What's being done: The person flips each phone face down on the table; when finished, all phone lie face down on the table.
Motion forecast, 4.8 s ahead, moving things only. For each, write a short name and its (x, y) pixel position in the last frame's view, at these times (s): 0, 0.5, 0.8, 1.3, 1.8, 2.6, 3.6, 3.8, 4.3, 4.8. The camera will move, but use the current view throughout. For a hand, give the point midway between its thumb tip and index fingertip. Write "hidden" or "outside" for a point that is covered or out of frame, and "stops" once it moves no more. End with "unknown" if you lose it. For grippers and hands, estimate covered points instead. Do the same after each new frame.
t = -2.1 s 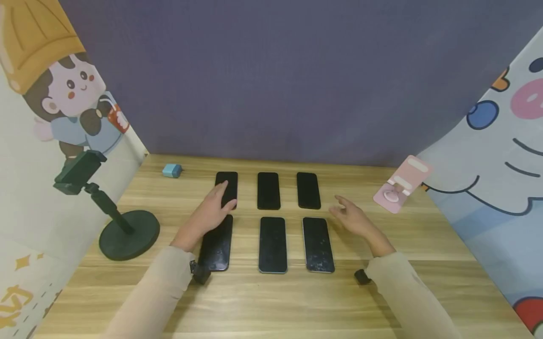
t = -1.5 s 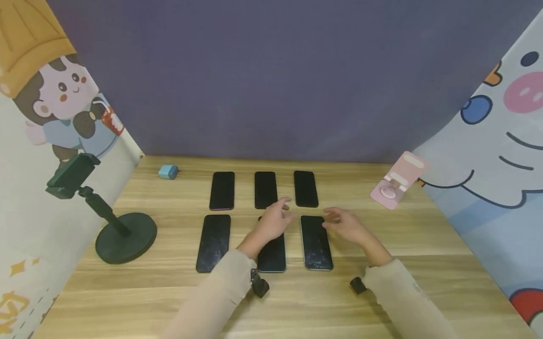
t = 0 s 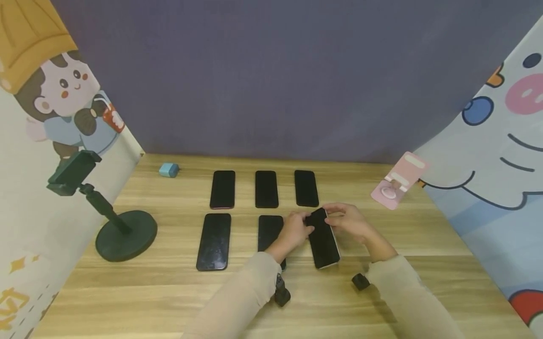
left hand: (315, 222) (323, 213) (323, 211) (317, 216) (311, 222) (309, 222) (263, 222) (263, 225) (264, 227) (270, 224)
right hand: (328, 215) (327, 213) (326, 213) (322, 221) (324, 225) (324, 226) (282, 226) (280, 227) (281, 227) (283, 218)

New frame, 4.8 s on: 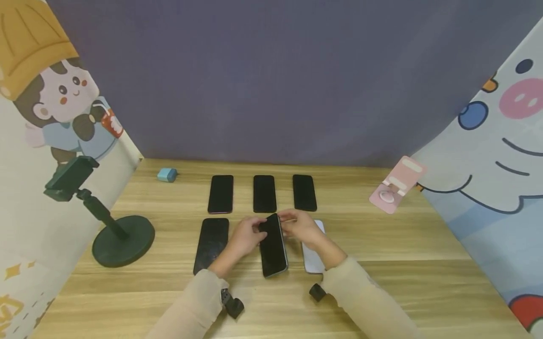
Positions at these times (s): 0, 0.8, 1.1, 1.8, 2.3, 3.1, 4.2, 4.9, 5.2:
left hand: (268, 228) (272, 217) (267, 217) (260, 230) (261, 231) (206, 229) (215, 228) (219, 220) (215, 216)
right hand: (281, 222) (276, 220) (270, 226) (273, 231) (273, 231) (222, 231) (225, 223) (224, 218) (219, 220)

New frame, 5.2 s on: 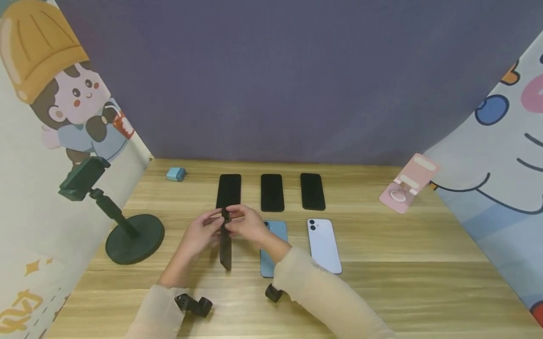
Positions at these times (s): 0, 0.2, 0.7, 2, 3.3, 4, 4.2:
left hand: (223, 215) (220, 214) (214, 224) (218, 202) (227, 200) (228, 190) (227, 190)
right hand: (226, 219) (225, 222) (228, 228) (237, 201) (237, 194) (230, 192) (229, 195)

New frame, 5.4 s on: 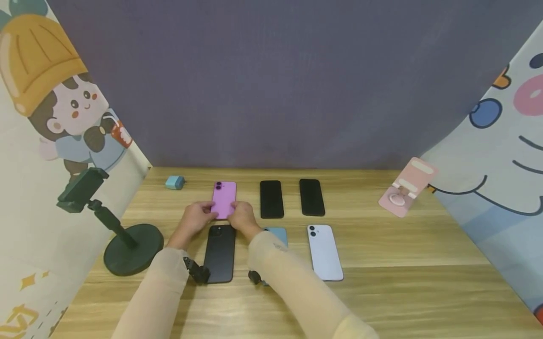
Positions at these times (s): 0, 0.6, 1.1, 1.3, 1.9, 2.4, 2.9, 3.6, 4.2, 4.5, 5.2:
left hand: (216, 209) (232, 208) (267, 206) (267, 208) (267, 209) (270, 206) (277, 199) (271, 199) (268, 207) (268, 207) (278, 203)
right hand: (231, 211) (250, 203) (279, 206) (280, 207) (281, 208) (280, 200) (281, 197) (273, 203) (278, 207) (278, 207) (298, 201)

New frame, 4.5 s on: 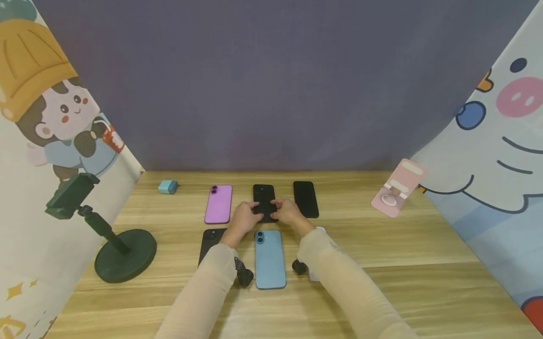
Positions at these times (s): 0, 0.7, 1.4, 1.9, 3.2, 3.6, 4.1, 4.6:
left hand: (262, 210) (272, 205) (305, 207) (304, 210) (314, 200) (314, 198) (305, 205) (302, 207)
right hand: (272, 210) (292, 203) (317, 207) (316, 207) (319, 199) (316, 200) (316, 207) (315, 209)

